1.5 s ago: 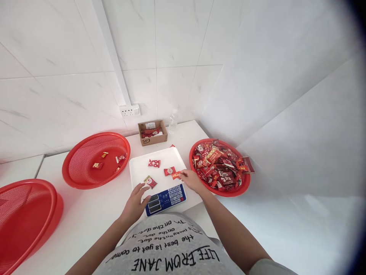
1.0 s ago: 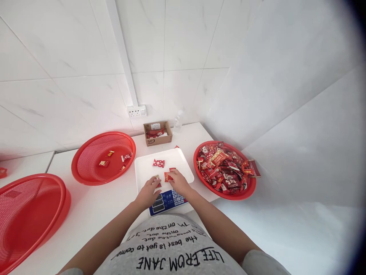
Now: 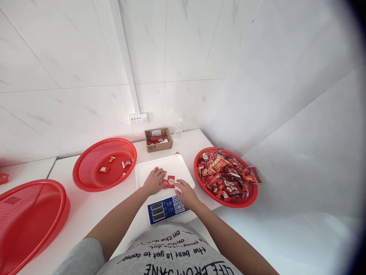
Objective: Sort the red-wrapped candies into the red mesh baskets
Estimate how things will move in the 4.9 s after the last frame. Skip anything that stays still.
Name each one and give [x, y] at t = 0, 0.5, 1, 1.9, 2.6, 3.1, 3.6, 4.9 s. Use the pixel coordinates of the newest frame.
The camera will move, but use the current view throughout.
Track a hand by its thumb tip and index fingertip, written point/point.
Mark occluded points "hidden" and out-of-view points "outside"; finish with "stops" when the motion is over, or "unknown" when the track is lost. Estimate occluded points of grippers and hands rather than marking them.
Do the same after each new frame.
red mesh basket: [105, 164] [105, 164] [105, 164] [105, 164] [105, 164] [100, 175] [83, 221] [14, 219]
red mesh basket: [25, 225] [25, 225] [25, 225] [25, 225] outside [88, 169] stops
left hand: [167, 183]/[166, 173] [167, 188]/[168, 176] [125, 187]/[120, 178] [130, 199]/[128, 191] [74, 195]/[61, 200] [79, 187]/[63, 183] [54, 210]/[57, 197] [159, 190]/[161, 183]
right hand: [177, 191]/[172, 184] [174, 191]/[168, 182] [193, 196]/[189, 190] [186, 196]/[182, 190] [181, 191]/[178, 186] [180, 190]/[175, 187] [178, 190]/[174, 188] [172, 186]/[169, 179]

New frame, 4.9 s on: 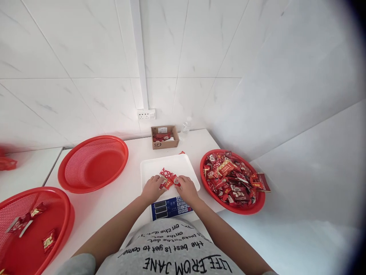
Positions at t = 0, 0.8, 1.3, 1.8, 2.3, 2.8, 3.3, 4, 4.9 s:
red and gold candy: [162, 183] [162, 186] [170, 188] [169, 196] [106, 163] stops
red candy with round white logo: [176, 180] [178, 180] [183, 180] stops
small orange-red candy: [169, 184] [169, 184] [169, 184] [169, 184] [169, 184] [169, 183] [170, 195] [113, 158] [123, 160]
left hand: [164, 189]/[166, 181] [163, 186]/[161, 185] [168, 190]/[167, 187] [168, 196]/[163, 201] [126, 165]/[125, 164] [171, 191]/[174, 188] [172, 192]/[171, 194] [118, 162]/[119, 162] [167, 179]/[170, 177]
right hand: [177, 185]/[174, 178] [181, 186]/[177, 177] [173, 184]/[171, 187] [170, 194]/[173, 199] [179, 191]/[179, 194] [179, 192]/[178, 195] [172, 192]/[174, 199] [179, 189]/[178, 195] [178, 184]/[176, 181]

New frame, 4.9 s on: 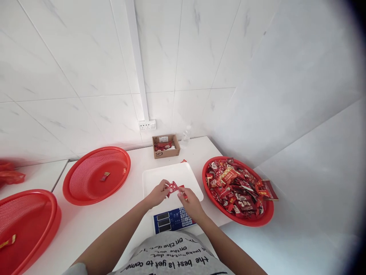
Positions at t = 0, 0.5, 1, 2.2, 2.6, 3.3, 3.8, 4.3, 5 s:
red polka-dot candy: [173, 187] [173, 193] [173, 194] [173, 194] [172, 196] [117, 172] stops
red candy with round white logo: [182, 189] [182, 189] [182, 189] [182, 189] [182, 189] [181, 192] [173, 203] [171, 214] [174, 216]
left hand: [169, 189]/[171, 186] [170, 189]/[169, 199] [167, 190]/[168, 200] [172, 194]/[172, 205] [172, 195]/[172, 205] [142, 180]/[144, 180] [172, 199]/[171, 201] [170, 209]/[168, 213] [175, 212]/[172, 217]
right hand: [180, 194]/[178, 191] [178, 188]/[181, 197] [178, 188]/[181, 198] [177, 192]/[180, 202] [176, 194]/[180, 204] [183, 196]/[180, 190] [173, 202]/[174, 197] [172, 214]/[176, 216] [174, 215]/[177, 221]

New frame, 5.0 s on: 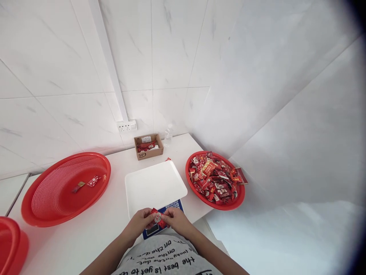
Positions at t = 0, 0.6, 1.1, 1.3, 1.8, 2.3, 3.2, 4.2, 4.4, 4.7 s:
red candy with round white logo: [157, 218] [159, 217] [155, 207] [124, 187] [84, 185] [87, 188] stops
large red candy packet with gold edges: hidden hidden hidden hidden hidden [204, 176] [164, 200] [161, 203] [162, 203] [161, 208]
left hand: [159, 213]/[157, 218] [162, 213]/[159, 218] [155, 202]/[156, 205] [124, 188]/[125, 186] [82, 189]/[83, 184] [111, 187]/[115, 182] [160, 200]/[162, 204] [159, 201]/[158, 214] [158, 202]/[163, 211] [160, 204]/[166, 208]
right hand: [160, 215]/[163, 221] [161, 215]/[166, 220] [161, 211]/[163, 216] [168, 207]/[170, 211] [191, 198]/[191, 202] [201, 178]/[202, 179] [164, 198]/[166, 207] [165, 199]/[164, 211] [165, 199]/[165, 211] [163, 203]/[164, 215]

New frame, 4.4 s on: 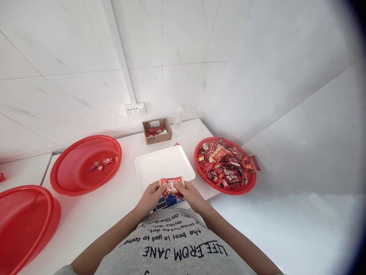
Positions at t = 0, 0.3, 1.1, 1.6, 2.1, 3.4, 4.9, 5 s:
large red candy packet with gold edges: [171, 184] [170, 188] [155, 170] stops
red polka-dot candy: hidden hidden [206, 167] [206, 167] [171, 182] [158, 180] [159, 176] [159, 176]
left hand: [168, 183]/[172, 190] [169, 184]/[175, 188] [159, 184]/[160, 185] [161, 188]/[162, 189] [169, 181]/[171, 187] [158, 184]/[157, 187] [159, 189]/[160, 189] [159, 189]/[160, 189]
right hand: [175, 180]/[174, 191] [173, 184]/[173, 194] [204, 173]/[203, 169] [209, 167]/[208, 168] [175, 181]/[176, 184] [202, 165]/[200, 163] [200, 162]/[198, 164] [201, 160]/[199, 163]

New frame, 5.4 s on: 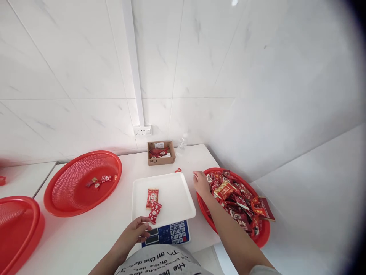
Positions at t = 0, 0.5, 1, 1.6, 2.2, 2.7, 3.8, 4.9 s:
small orange-red candy: [178, 170] [177, 171] [182, 165] [165, 213] [168, 221] [168, 220] [166, 217] [164, 224]
left hand: [150, 222]/[152, 222] [144, 220]/[145, 220] [149, 213]/[150, 214] [164, 214]/[164, 218] [168, 219]/[167, 225] [167, 222]/[167, 223] [164, 213]/[164, 219] [166, 222]/[165, 229]
right hand: [195, 176]/[191, 173] [177, 166]/[175, 169] [181, 165]/[179, 166] [166, 215]/[166, 205] [167, 216]/[169, 229] [168, 221]/[171, 229] [166, 217]/[169, 227] [167, 217]/[169, 227]

